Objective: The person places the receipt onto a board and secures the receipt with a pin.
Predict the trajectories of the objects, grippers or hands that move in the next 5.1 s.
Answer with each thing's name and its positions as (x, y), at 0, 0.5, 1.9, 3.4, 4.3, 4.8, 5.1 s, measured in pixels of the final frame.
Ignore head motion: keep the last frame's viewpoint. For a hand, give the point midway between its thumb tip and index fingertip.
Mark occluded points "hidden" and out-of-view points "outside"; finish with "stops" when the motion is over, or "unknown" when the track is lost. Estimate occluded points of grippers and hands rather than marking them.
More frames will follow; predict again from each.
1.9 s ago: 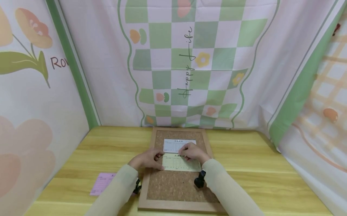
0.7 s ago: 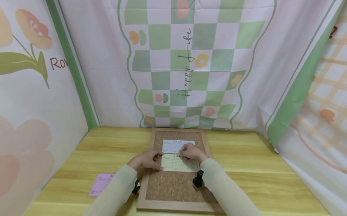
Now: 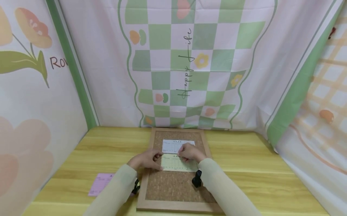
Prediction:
pink receipt: (108, 184) (108, 184) (108, 184) (108, 184) (108, 184) (115, 184) (116, 181)
left hand: (170, 162) (170, 162) (170, 161) (161, 158) (122, 171) (117, 175) (117, 175)
right hand: (185, 155) (185, 155) (205, 151) (215, 157) stops

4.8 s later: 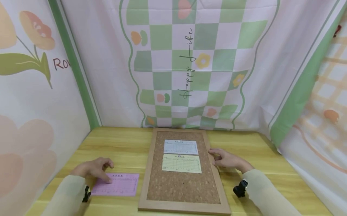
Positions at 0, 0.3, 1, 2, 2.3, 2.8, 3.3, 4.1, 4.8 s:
pink receipt: (115, 184) (116, 182) (117, 181) (117, 180) (117, 180) (117, 176) (117, 170) (121, 164) (131, 163)
left hand: (119, 175) (119, 175) (118, 176) (119, 174) (121, 171) (121, 163) (123, 158) (126, 153) (135, 152)

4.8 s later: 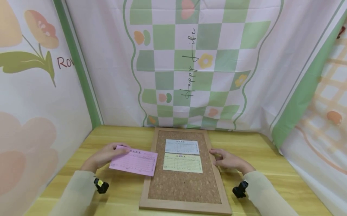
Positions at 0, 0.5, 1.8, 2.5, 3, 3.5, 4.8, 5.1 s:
pink receipt: (134, 161) (142, 161) (163, 165) (172, 166) (174, 166) (175, 167) (179, 170) (181, 176)
left hand: (137, 151) (145, 150) (165, 155) (173, 155) (175, 155) (176, 156) (170, 161) (172, 166)
right hand: (219, 157) (218, 157) (212, 154) (205, 154) (197, 166) (196, 167) (202, 171) (206, 176)

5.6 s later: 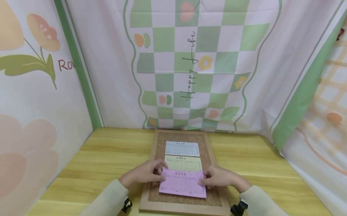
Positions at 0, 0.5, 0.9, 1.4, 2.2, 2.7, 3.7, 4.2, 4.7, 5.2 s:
left hand: (174, 174) (175, 177) (174, 178) (174, 178) (171, 182) stops
right hand: (210, 184) (210, 187) (210, 187) (210, 188) (210, 187) (209, 187) (221, 176) (233, 180) (246, 188) (251, 194)

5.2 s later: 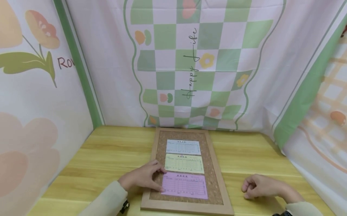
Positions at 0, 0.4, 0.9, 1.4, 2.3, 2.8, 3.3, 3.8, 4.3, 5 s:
black push pin: (246, 197) (245, 196) hidden hidden (216, 175) (207, 173) (197, 172) (188, 173) (183, 174) (182, 174)
right hand: (253, 193) (253, 194) (249, 188) (240, 182) (223, 175) (214, 172) (205, 172) (195, 172) (190, 172) (189, 173)

